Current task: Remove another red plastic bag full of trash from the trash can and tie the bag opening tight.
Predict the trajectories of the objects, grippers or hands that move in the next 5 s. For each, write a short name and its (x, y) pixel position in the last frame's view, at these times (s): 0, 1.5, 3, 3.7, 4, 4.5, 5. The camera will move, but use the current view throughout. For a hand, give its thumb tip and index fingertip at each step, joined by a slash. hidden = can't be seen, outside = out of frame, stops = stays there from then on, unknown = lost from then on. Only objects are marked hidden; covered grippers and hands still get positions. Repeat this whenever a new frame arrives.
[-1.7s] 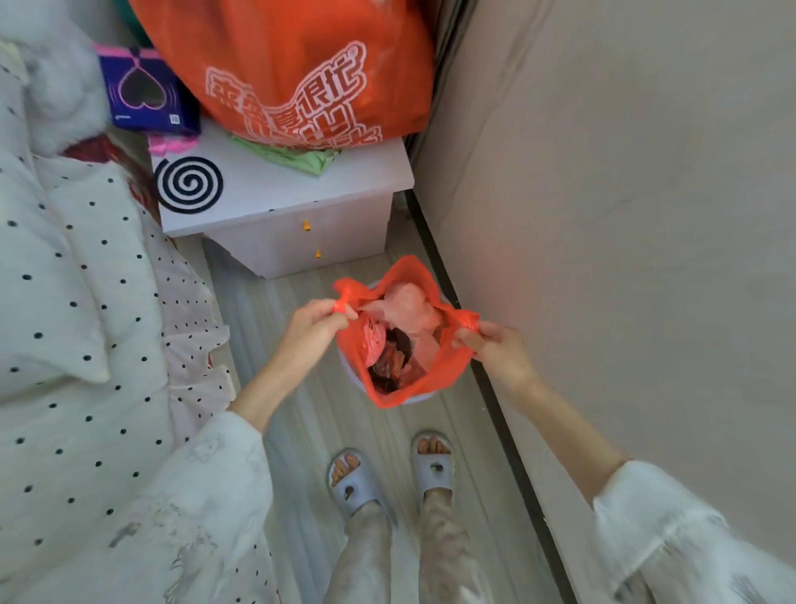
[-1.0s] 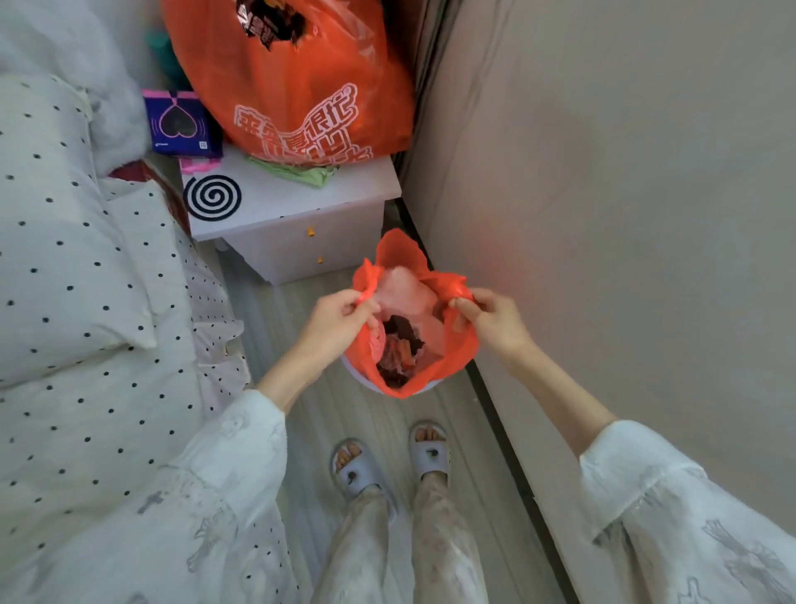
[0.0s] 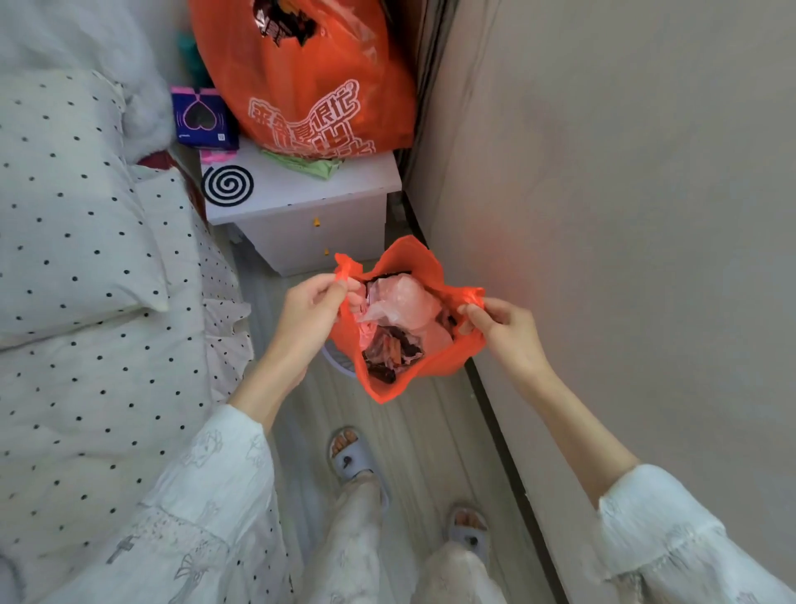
large red plastic trash bag: (405, 320) (429, 508) (422, 507) (424, 504) (425, 508) (429, 520) (429, 524)
left hand: (345, 280)/(364, 286) (397, 446)/(379, 431) (363, 468)/(373, 479) (364, 472)/(374, 479) (392, 470)/(400, 483) (421, 475)/(421, 494) (432, 488)/(424, 501)
right hand: (466, 304)/(455, 313) (449, 455)/(467, 433) (453, 450)/(452, 452) (460, 446)/(455, 457) (441, 457)/(433, 464) (428, 476)/(436, 490) (439, 462)/(449, 488)

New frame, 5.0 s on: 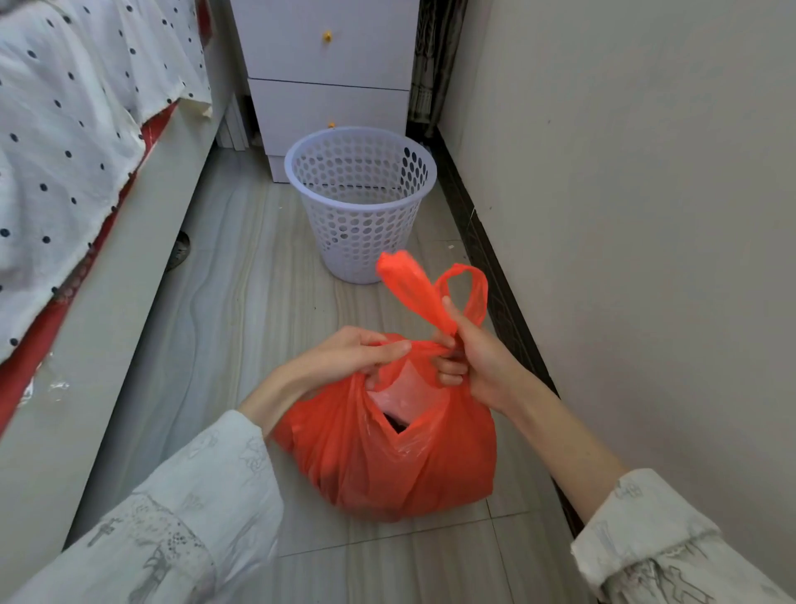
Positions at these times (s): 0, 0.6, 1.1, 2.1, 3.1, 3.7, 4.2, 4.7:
large red plastic trash bag: (392, 433) (399, 429) (393, 419) (386, 436) (392, 455) (405, 457) (393, 475) (397, 490)
left hand: (413, 343)/(391, 367) (387, 351)/(382, 349) (379, 300)/(374, 248) (266, 332)/(280, 343) (300, 358)/(312, 362) (340, 339)/(352, 362) (365, 339)/(365, 376) (384, 357)/(384, 334)
right hand: (437, 298)/(450, 341) (422, 315)/(430, 343) (431, 300)/(422, 315) (546, 344)/(539, 368) (487, 376)/(474, 387) (487, 358)/(489, 370) (415, 373)/(413, 400) (381, 388)/(387, 417)

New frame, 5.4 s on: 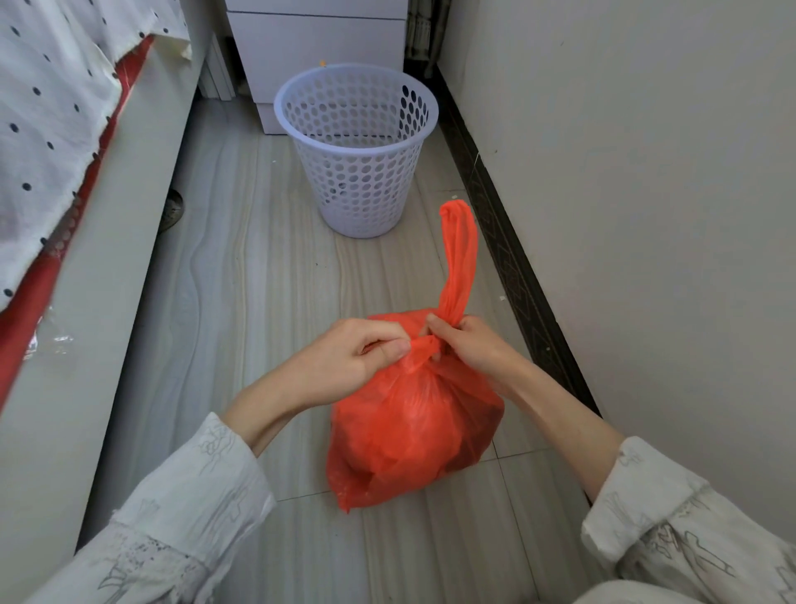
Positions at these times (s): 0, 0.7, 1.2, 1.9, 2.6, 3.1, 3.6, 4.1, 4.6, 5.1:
large red plastic trash bag: (410, 413) (395, 423) (391, 435) (402, 423) (397, 421) (421, 419) (437, 402) (456, 322) hidden hidden
left hand: (415, 345)/(398, 371) (420, 364)/(419, 348) (407, 364)/(405, 364) (398, 346)/(406, 362) (403, 352)/(410, 327) (403, 359)/(399, 363) (409, 367)/(398, 374) (306, 329)/(310, 350) unknown
right hand: (423, 315)/(419, 340) (426, 322)/(439, 342) (412, 372)/(413, 363) (416, 341)/(410, 327) (410, 355)/(410, 347) (437, 325)/(441, 325) (462, 322)/(468, 324) (473, 185)/(512, 144) unknown

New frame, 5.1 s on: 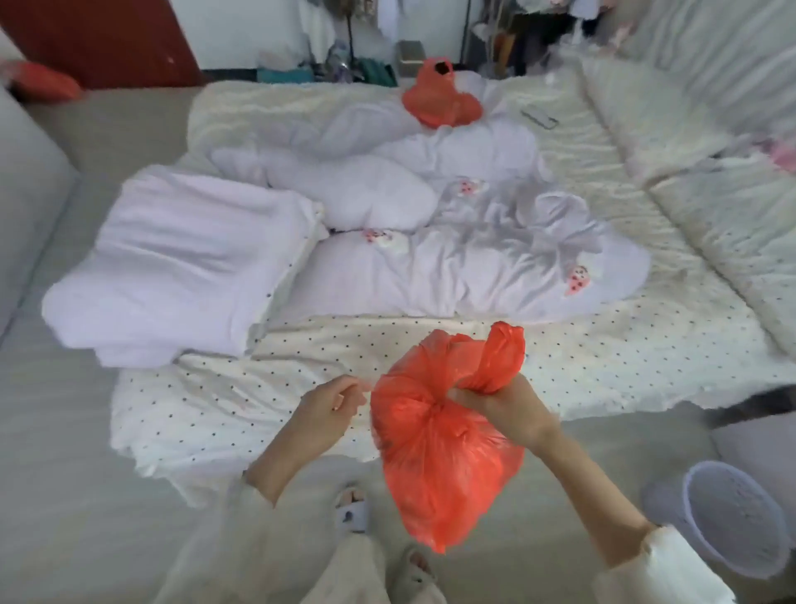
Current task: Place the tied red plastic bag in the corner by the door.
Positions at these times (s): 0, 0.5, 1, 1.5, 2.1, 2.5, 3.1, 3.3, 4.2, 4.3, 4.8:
large red plastic trash bag: (442, 436) outside outside outside outside outside outside outside outside outside outside
left hand: (363, 385)/(379, 390) outside outside outside outside outside outside outside outside outside outside
right hand: (448, 393)/(454, 372) outside outside outside outside outside outside outside outside outside outside

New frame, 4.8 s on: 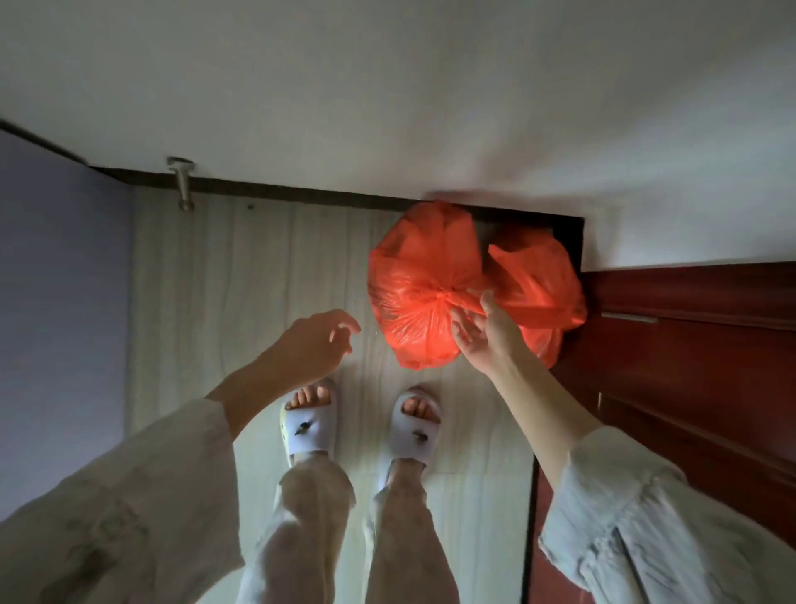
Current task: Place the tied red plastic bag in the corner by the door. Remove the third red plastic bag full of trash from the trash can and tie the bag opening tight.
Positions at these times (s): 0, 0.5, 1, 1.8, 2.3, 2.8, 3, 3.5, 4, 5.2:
large red plastic trash bag: (425, 284) (442, 286) (442, 286) hidden hidden hidden hidden hidden hidden hidden
left hand: (346, 325)/(360, 329) (329, 371)/(337, 368) outside unknown
right hand: (484, 290)/(467, 291) (479, 307)/(467, 310) outside unknown

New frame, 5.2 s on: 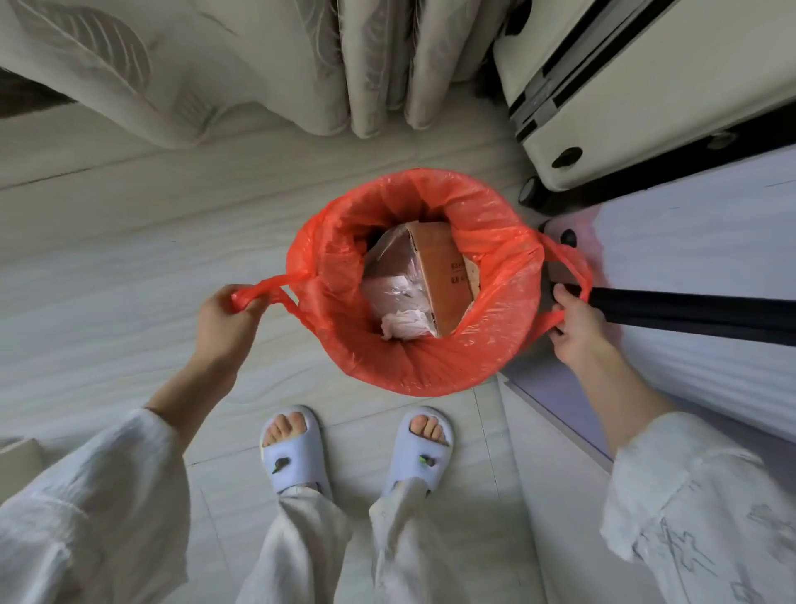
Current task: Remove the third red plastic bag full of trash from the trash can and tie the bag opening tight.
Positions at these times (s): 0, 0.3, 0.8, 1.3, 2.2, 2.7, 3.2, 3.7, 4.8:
red plastic trash bag with cardboard: (418, 281) (430, 283) (478, 322) hidden hidden outside outside (321, 578) (325, 541)
left hand: (268, 293)/(272, 292) (244, 282)/(258, 293) (316, 294)/(353, 315) unknown
right hand: (551, 288)/(551, 291) (582, 292)/(586, 296) (691, 257)/(720, 270) unknown

